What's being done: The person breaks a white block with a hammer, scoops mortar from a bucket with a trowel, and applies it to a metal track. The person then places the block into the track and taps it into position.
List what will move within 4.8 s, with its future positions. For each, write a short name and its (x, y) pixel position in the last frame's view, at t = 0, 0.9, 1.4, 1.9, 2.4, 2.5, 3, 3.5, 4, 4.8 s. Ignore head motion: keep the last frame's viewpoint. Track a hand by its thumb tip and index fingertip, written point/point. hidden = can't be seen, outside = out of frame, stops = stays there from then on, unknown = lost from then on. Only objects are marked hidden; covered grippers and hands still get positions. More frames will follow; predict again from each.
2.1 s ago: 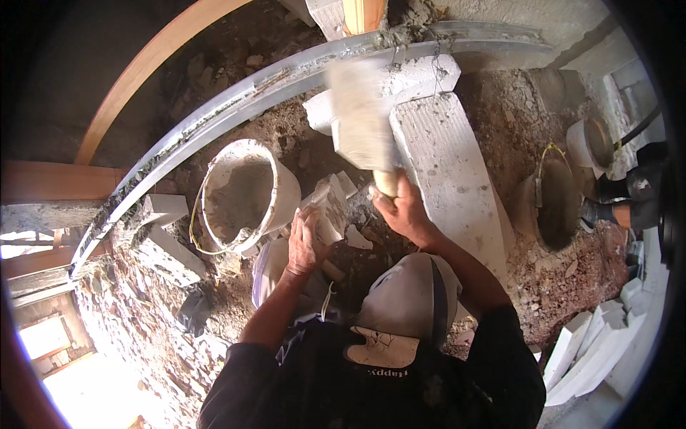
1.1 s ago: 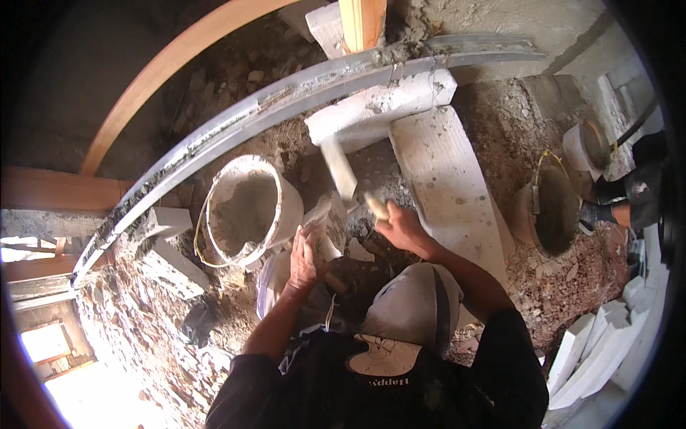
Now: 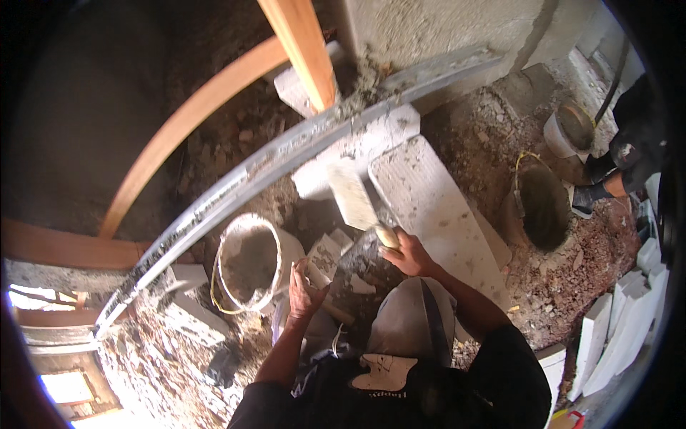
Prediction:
steel trowel with wooden handle: (358, 207) (481, 196) (480, 196) (462, 124) (402, 97) (384, 105) (372, 103) (405, 27) outside outside
small white block piece: (315, 270) (340, 36) (341, 64) (340, 65) (335, 58) (336, 59) (334, 58) (335, 47) (337, 50) (339, 50)
left hand: (329, 282)/(305, 259) (341, 43)/(331, 3) (322, 37)/(315, 23) (320, 38)/(314, 33) (315, 34)/(306, 37) (315, 33)/(307, 36) (309, 36)/(305, 36) (316, 41)/(309, 31) (313, 46)/(312, 43) (312, 48)/(313, 46)
right hand: (383, 251)/(392, 239) (466, 241)/(473, 237) (468, 241)/(474, 240) (449, 187)/(454, 188) (385, 156)/(386, 162) (375, 162)/(377, 168) (370, 163)/(370, 164) (448, 104)/(458, 71) (415, 27)/outside (392, 10)/outside

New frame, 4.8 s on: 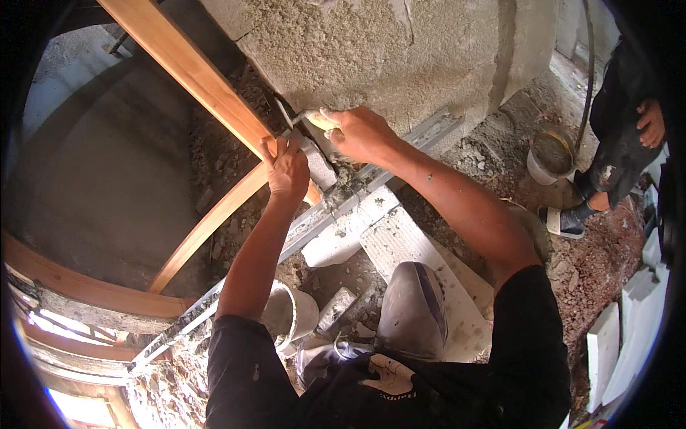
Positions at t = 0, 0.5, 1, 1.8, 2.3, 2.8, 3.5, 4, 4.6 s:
steel trowel with wooden handle: (298, 118) (313, 132) (350, 209) (338, 205) (489, 211) (527, 237) (519, 247) (409, 198) (321, 141)
left hand: (295, 165)/(296, 161) (296, 163)/(296, 160) (303, 145)/(302, 148) (305, 147)/(305, 149) (293, 172)/(289, 154) (296, 166)/(294, 145) (295, 170)/(295, 150) (302, 168)/(300, 148) (305, 171)/(302, 154)
right hand: (337, 136)/(328, 114) (356, 160)/(351, 129) (354, 257)/(359, 259) (352, 246)/(356, 255) (484, 252)/(490, 243) (533, 255)/(534, 255) (527, 272)/(529, 273) (434, 239)/(428, 222) (342, 186)/(344, 163)

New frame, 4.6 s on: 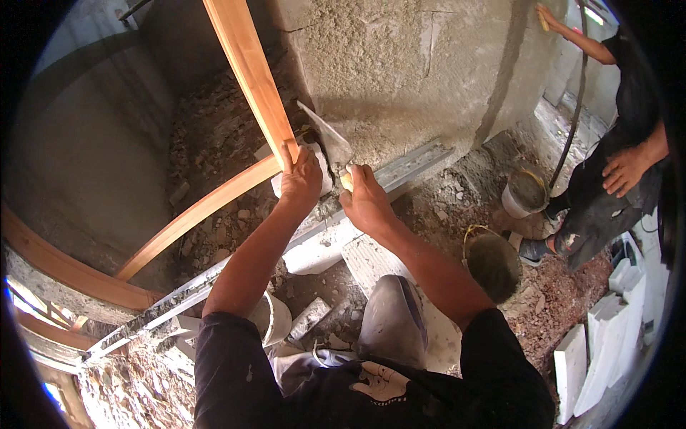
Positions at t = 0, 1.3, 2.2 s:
steel trowel with wooden handle: (334, 148) (492, 268) (482, 267)
left hand: (308, 175)/(307, 158) (295, 167)/(301, 150) (299, 174)/(300, 152)
right hand: (347, 194)/(353, 172) (497, 284)/(498, 284) (484, 287)/(481, 292)

